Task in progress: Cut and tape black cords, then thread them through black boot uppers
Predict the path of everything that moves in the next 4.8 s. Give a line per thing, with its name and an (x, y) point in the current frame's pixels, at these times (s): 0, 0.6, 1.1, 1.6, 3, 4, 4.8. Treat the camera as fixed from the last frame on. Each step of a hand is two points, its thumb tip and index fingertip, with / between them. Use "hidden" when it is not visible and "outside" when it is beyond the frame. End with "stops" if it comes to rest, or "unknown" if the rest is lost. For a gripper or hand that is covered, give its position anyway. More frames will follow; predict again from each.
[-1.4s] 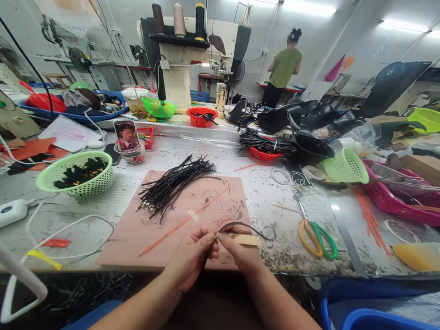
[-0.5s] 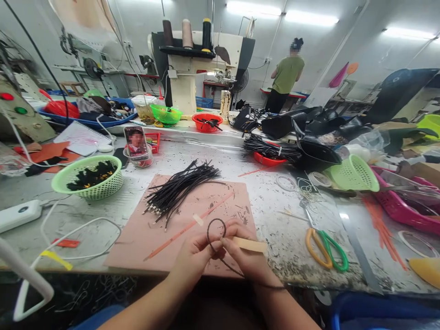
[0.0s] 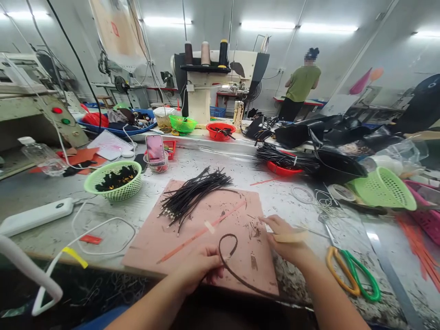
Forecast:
scissors with orange and green handles: (344, 261) (344, 261) (344, 261) (322, 263) (187, 240) (196, 217) (249, 195)
black cord: (227, 261) (240, 235) (240, 214) (246, 222) (215, 202) (215, 190) (215, 190)
left hand: (229, 261)/(222, 267) (241, 260)/(234, 271) (233, 249)/(227, 254) (231, 249)/(224, 256) (172, 220)/(173, 222) (181, 239)/(181, 236) unknown
right hand: (268, 231)/(258, 223) (254, 228)/(249, 235) (303, 237)/(298, 232) (310, 264)/(310, 243) (195, 250)/(192, 245) (209, 222)/(202, 208) (249, 199)/(247, 188)

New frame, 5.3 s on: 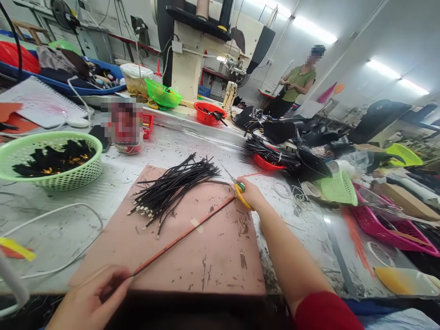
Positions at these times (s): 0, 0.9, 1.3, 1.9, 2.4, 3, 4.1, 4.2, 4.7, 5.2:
scissors with orange and green handles: (239, 191) (245, 195) (299, 245) (322, 258) stops
roll of beige masking tape: (273, 231) (273, 231) (273, 231) (268, 240) (257, 256) (260, 263) (273, 264) (266, 261) (265, 261) (267, 265)
black cord: (184, 236) (193, 237) (212, 224) (234, 214) (232, 218) (241, 220) (243, 223) (246, 224) (245, 221) (248, 219)
right hand: (236, 193)/(234, 183) (242, 198)/(244, 187) (301, 244)/(308, 238) (254, 239)/(257, 240) (237, 255)/(245, 250) (235, 261)/(237, 253) (244, 261)/(247, 248) (240, 259)/(242, 245) (235, 256)/(242, 249) (231, 257)/(234, 261)

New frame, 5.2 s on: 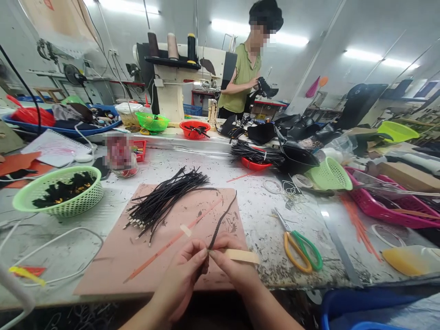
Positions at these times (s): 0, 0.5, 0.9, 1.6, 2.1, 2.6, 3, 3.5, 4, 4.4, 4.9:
roll of beige masking tape: (242, 256) (236, 251) (235, 246) (233, 250) (229, 259) (231, 250) (236, 250) (237, 259) (260, 230) (257, 211) (265, 220)
black cord: (223, 216) (234, 236) (231, 237) (228, 233) (230, 239) (231, 238) (233, 234) (227, 249) (223, 246) (199, 257) (218, 228)
left hand: (210, 248)/(204, 256) (207, 252)/(201, 257) (207, 248)/(203, 255) (209, 251)/(203, 263) (202, 247)/(201, 253) (202, 245)/(195, 254) (207, 253)/(205, 255) (207, 252)/(204, 257) (200, 260)/(193, 264) (204, 253)/(196, 263) (205, 257)/(196, 266)
right hand: (209, 252)/(212, 255) (205, 256)/(205, 256) (206, 247)/(209, 249) (207, 250)/(208, 250) (201, 244)/(202, 243) (203, 245)/(206, 242) (206, 248)/(203, 250) (205, 246)/(206, 255) (232, 224)/(225, 227) (245, 213)/(249, 215) (231, 193)/(233, 198)

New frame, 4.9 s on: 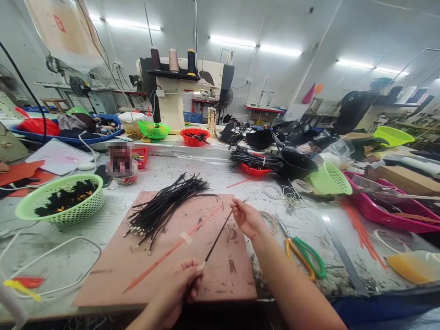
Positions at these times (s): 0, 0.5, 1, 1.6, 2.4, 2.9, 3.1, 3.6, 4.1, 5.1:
scissors with orange and green handles: (299, 250) (295, 250) (257, 285) (244, 311) (177, 261) (200, 262) (208, 259) (188, 203) (174, 227) (232, 202)
black cord: (219, 235) (205, 223) (203, 221) (197, 223) (179, 209) (181, 222) (181, 222) (182, 205) hidden hidden
left hand: (206, 265)/(196, 275) (209, 262)/(203, 266) (204, 267)/(198, 268) (200, 275)/(193, 284) (148, 238)/(145, 244) (147, 261)/(149, 261) (175, 271)/(178, 271) (164, 237)/(170, 241) (159, 243)/(163, 243) unknown
right hand: (232, 200)/(233, 204) (304, 256)/(302, 247) (256, 294)/(244, 259) outside/(220, 304) (169, 274)/(171, 272) (190, 277)/(186, 255) (198, 272)/(195, 243) (192, 206)/(188, 194) (172, 234)/(170, 215) (228, 208)/(226, 195)

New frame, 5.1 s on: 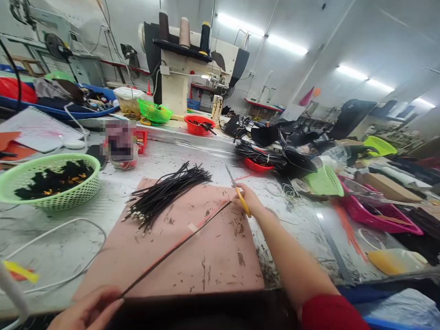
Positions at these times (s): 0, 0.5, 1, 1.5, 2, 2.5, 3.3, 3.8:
scissors with orange and green handles: (240, 195) (235, 193) (233, 195) (239, 198) (239, 198) (259, 209) (324, 248) (324, 248)
roll of beige masking tape: (271, 218) (271, 218) (271, 218) (271, 218) (271, 218) (271, 218) (277, 253) (270, 262)
black cord: (179, 245) (182, 246) (184, 246) (195, 243) (196, 243) (208, 217) (251, 216) (253, 225)

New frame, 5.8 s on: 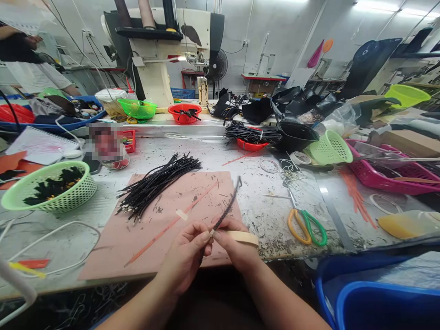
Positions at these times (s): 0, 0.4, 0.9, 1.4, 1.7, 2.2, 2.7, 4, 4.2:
scissors with orange and green handles: (302, 220) (302, 220) (302, 220) (302, 220) (302, 220) (291, 216) (257, 236) (208, 229) (202, 216)
roll of beige masking tape: (242, 237) (244, 238) (242, 238) (245, 228) (260, 191) (257, 195) stops
black cord: (230, 205) (246, 236) (252, 224) (239, 226) (245, 211) (237, 214) (225, 208) (203, 211) (203, 211)
left hand: (213, 231)/(208, 236) (214, 234)/(210, 241) (215, 238)/(213, 242) (206, 233)/(203, 245) (198, 228)/(193, 239) (201, 227)/(199, 235) (192, 228)/(188, 235) (166, 238)/(163, 246) (158, 241)/(155, 249)
right hand: (212, 233)/(212, 233) (213, 234)/(211, 236) (213, 234)/(214, 237) (222, 223)/(218, 228) (246, 197)/(238, 189) (296, 219)/(297, 219) (262, 248)/(253, 220) (223, 236)/(214, 221) (226, 217)/(215, 207)

